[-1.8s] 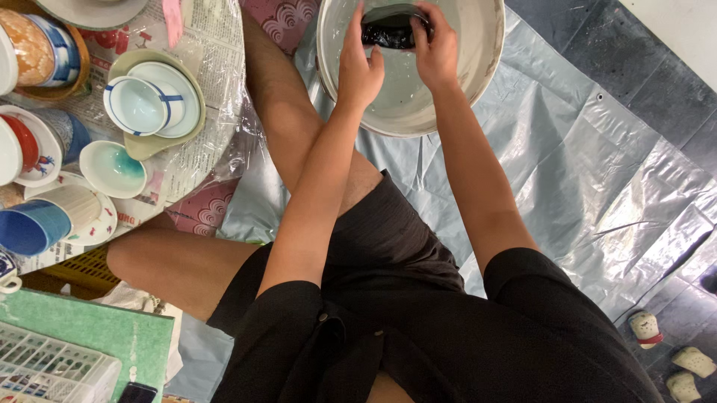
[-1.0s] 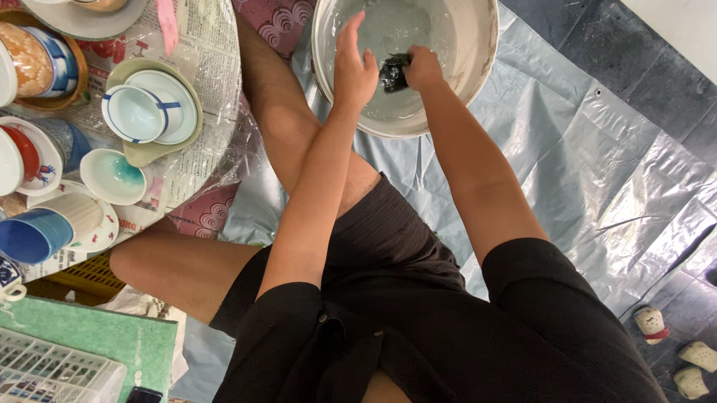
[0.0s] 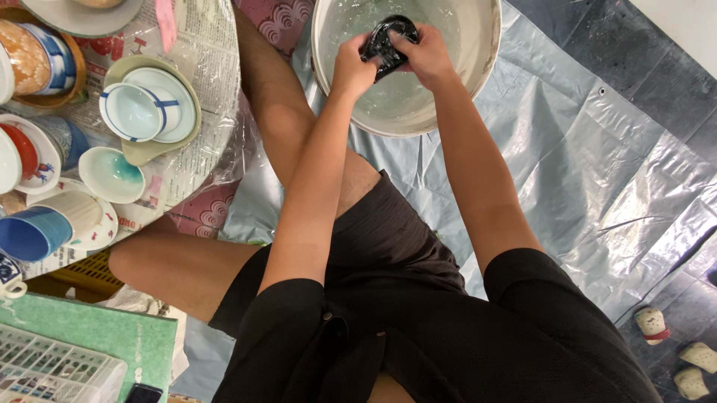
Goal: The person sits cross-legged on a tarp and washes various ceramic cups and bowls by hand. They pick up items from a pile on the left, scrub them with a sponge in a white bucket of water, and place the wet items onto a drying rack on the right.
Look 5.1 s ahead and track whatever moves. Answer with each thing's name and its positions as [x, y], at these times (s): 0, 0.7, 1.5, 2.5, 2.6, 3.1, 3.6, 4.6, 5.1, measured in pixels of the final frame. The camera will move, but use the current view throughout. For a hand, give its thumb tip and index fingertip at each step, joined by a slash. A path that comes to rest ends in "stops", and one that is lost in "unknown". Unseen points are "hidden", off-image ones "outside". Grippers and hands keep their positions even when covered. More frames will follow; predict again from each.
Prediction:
black glossy oval dish: [389, 45] [411, 10] [393, 56] [385, 38] [385, 27] [405, 44] [385, 48] [418, 18] [430, 24]
left hand: [378, 58]/[372, 33] [369, 50]/[357, 17] [368, 48]/[365, 21] [377, 41]/[361, 22] [373, 42]/[355, 18] [371, 49]/[359, 23] [379, 56]/[360, 34] [387, 58]/[365, 15] [382, 64]/[375, 20]
right hand: [392, 32]/[388, 35] [422, 21]/outside [405, 50]/[401, 45] [396, 39]/[401, 23] [401, 32]/[408, 15] [422, 40]/[427, 35] [394, 40]/[390, 42] [435, 31]/outside [444, 32]/[448, 3]

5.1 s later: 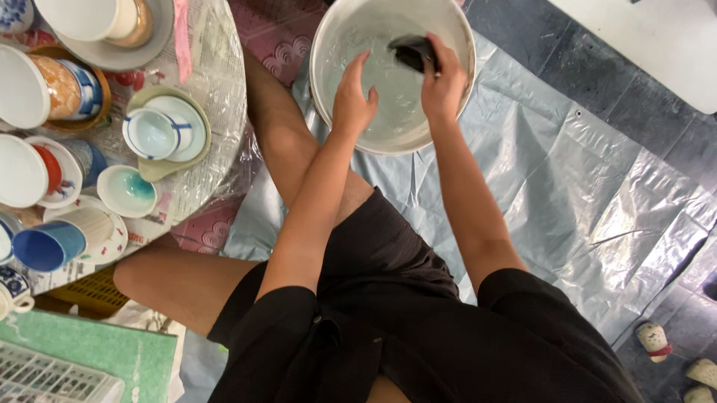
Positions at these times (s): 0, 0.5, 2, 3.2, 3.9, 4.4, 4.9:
black glossy oval dish: [414, 53] [401, 61] [161, 158] [30, 260] hidden hidden outside
left hand: [373, 88]/[365, 50] [365, 85]/[359, 47] [172, 208]/[104, 185] [37, 256]/outside unknown
right hand: [428, 59]/[430, 34] [416, 67]/[413, 39] [182, 131]/[177, 119] [179, 290]/[152, 272] [174, 284]/[159, 268] [178, 281]/[165, 266] [179, 284]/[161, 273]

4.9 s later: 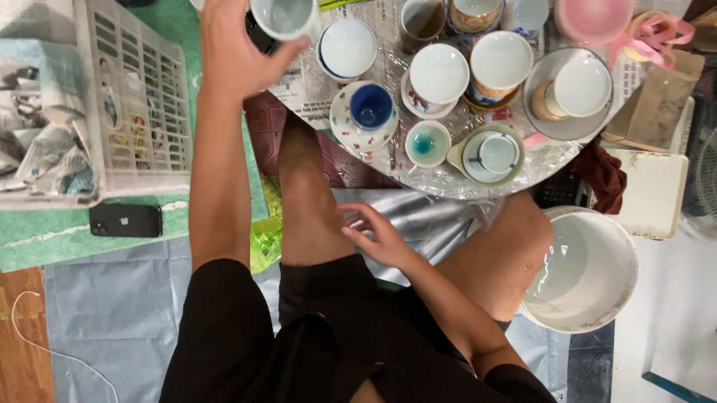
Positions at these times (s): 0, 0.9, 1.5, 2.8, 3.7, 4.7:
white cup with black characters: [283, 15] [570, 362] [598, 353] [570, 275] [594, 301] [582, 297]
left hand: [303, 41]/outside [555, 384]/[622, 367] [614, 329]/[625, 309] [532, 276]/[575, 256] [557, 301]/[594, 279] [540, 292]/[584, 274]
right hand: [344, 231]/[340, 208] [503, 317]/[568, 306] [574, 345]/[602, 341] [536, 278]/[575, 261] [589, 310]/[592, 303] [581, 315]/[574, 302]

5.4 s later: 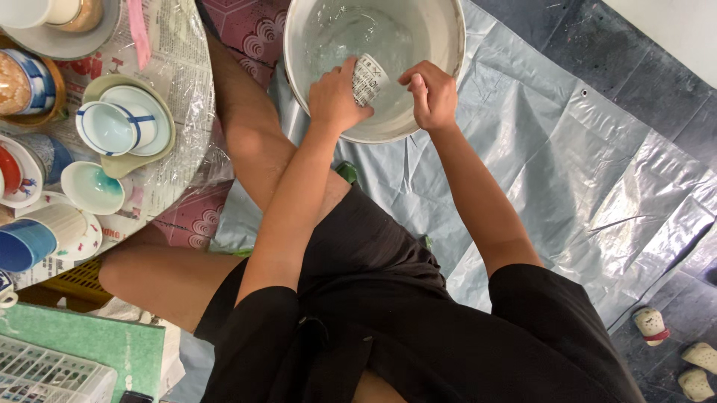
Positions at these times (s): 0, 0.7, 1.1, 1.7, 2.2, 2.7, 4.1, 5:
white cup with black characters: [367, 79] [362, 70] [382, 51] [387, 73] [385, 74] [387, 74] [368, 69] [390, 71]
left hand: [368, 113]/[353, 59] [369, 95]/[348, 69] [377, 73]/[372, 29] [390, 101]/[376, 52] [387, 102]/[374, 51] [385, 102]/[378, 51] [362, 98]/[355, 52] [390, 98]/[383, 49]
right hand: [414, 72]/[403, 81] [402, 87]/[402, 98] [400, 85]/[395, 72] [385, 105]/[387, 88] [384, 101]/[387, 93] [391, 87]/[394, 87] [399, 80]/[396, 74] [388, 96]/[389, 79]

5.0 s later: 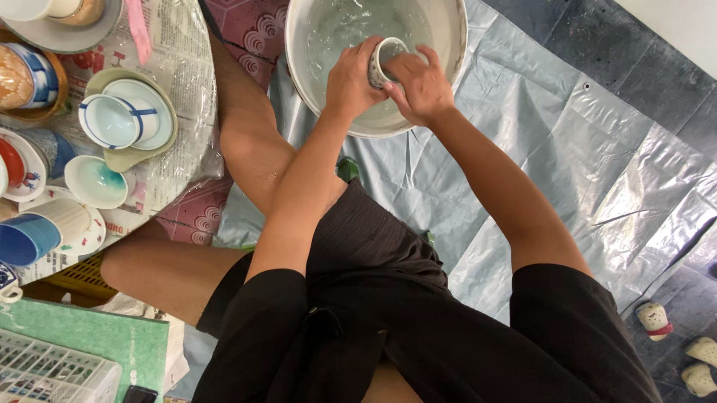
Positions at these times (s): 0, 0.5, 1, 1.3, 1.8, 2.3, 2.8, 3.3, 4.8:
white cup with black characters: [388, 62] [386, 63] [379, 60] [377, 66] [371, 49] [346, 34] [371, 34] [404, 56] [377, 65]
left hand: [389, 89]/[380, 39] [383, 94]/[377, 41] [384, 91]/[366, 43] [387, 93]/[365, 64] [378, 47]/[374, 50] [374, 28]/[344, 33] [379, 58]/[362, 18] [405, 77]/[398, 31] [379, 95]/[368, 48]
right hand: [386, 87]/[387, 69] [403, 71]/[399, 75] [411, 63]/[402, 67] [407, 62]/[400, 67] [400, 67]/[394, 71] [398, 69]/[395, 73] [400, 68]/[398, 71] [391, 81]/[394, 59] [420, 55]/[407, 57]

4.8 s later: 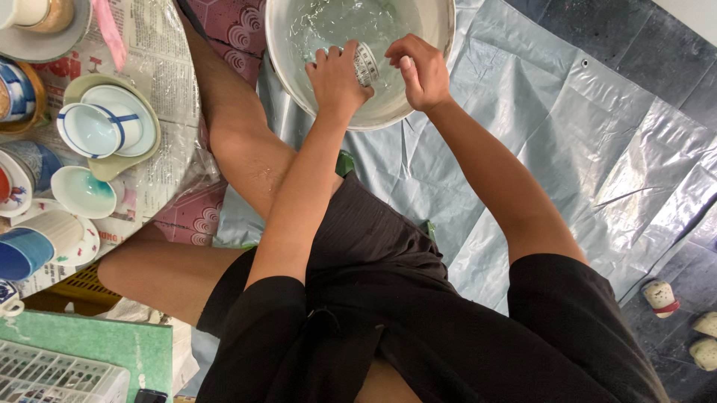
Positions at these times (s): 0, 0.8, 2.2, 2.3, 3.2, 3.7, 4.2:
white cup with black characters: [363, 64] [348, 49] [378, 57] [378, 55] [350, 52] [332, 84] [373, 65]
left hand: [366, 95]/[353, 47] [346, 74]/[336, 25] [383, 86]/[377, 33] [379, 84]/[376, 28] [351, 78]/[344, 29] [353, 76]/[350, 71] [369, 60]/[367, 52]
right hand: [404, 55]/[391, 56] [383, 63]/[385, 64] [376, 91]/[383, 77] [371, 90]/[378, 65] [391, 49]/[386, 55] [387, 50]/[383, 59] [398, 50]/[391, 58]

